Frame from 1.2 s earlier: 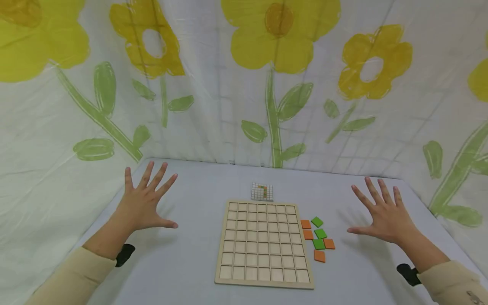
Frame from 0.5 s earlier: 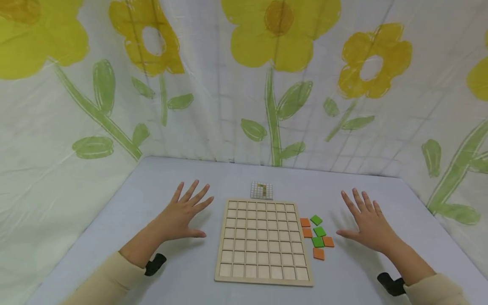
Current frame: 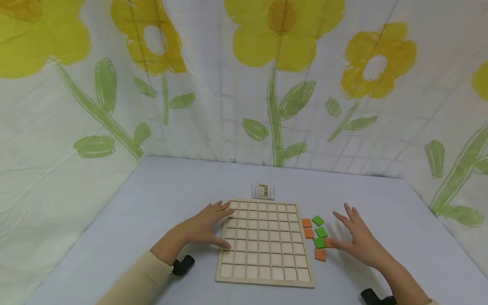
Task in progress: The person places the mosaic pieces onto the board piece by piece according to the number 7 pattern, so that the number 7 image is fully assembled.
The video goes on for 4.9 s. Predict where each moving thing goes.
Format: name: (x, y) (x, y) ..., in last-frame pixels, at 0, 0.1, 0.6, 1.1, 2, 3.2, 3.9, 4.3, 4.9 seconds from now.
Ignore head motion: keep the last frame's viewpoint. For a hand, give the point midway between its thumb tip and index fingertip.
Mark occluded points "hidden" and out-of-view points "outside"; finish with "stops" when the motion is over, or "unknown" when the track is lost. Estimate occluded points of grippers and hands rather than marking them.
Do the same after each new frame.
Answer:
orange square mosaic tile: (320, 255) (320, 255) (320, 255) (320, 255) (320, 254) (297, 224) (268, 212) (254, 210) (253, 213)
right hand: (327, 227) (325, 230) (322, 244) (321, 250) (318, 256) (296, 226) (266, 213) (252, 211) (250, 213)

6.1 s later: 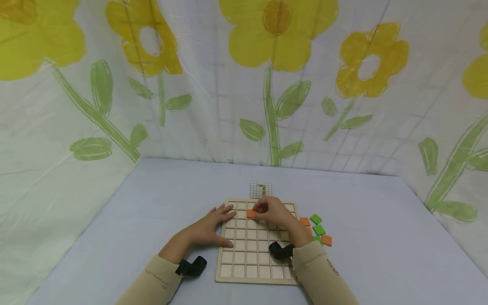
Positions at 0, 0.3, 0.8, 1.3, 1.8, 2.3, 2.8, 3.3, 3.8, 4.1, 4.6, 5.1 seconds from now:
right hand: (249, 215) (249, 214) (249, 215) (248, 215) (248, 215) (256, 214) (276, 220) (299, 228) (315, 237) (317, 240) stops

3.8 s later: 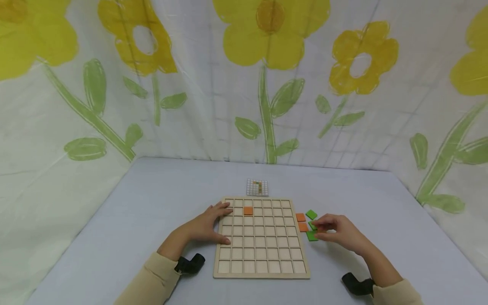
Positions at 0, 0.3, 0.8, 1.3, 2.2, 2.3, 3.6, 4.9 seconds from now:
green square mosaic tile: (312, 236) (312, 236) (312, 236) (312, 236) (310, 227) (306, 225) (266, 207) (257, 211)
right hand: (311, 232) (312, 235) (309, 238) (309, 238) (308, 230) (305, 227) (265, 208) (255, 212)

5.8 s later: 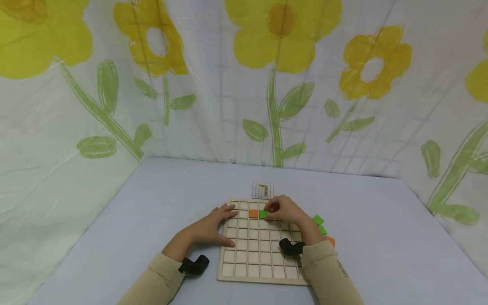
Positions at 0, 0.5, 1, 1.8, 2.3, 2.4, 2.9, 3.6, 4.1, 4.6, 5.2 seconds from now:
orange square mosaic tile: (330, 241) (330, 241) (330, 241) (330, 241) (330, 241) (330, 241) (330, 241) (330, 242) (331, 241) (332, 237) (313, 226)
right hand: (261, 215) (261, 215) (261, 214) (280, 211) (307, 218) (312, 218) (321, 224) (328, 242) (329, 243) (329, 240) (312, 228)

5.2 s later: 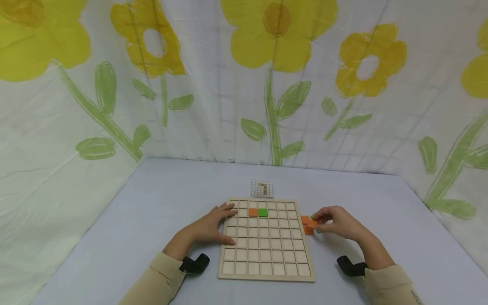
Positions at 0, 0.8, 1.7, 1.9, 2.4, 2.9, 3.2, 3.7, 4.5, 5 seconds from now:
orange square mosaic tile: (312, 223) (284, 215) (272, 214) stops
right hand: (311, 225) (281, 216) (269, 214) stops

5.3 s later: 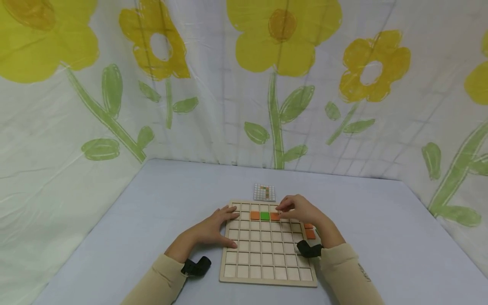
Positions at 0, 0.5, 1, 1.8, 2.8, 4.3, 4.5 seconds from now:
green square mosaic tile: hidden (322, 232) (322, 232) (322, 232) (321, 233) (293, 222) (288, 223)
right hand: (274, 214) (285, 214) (305, 217) (315, 226) (320, 235) (291, 225) (286, 224)

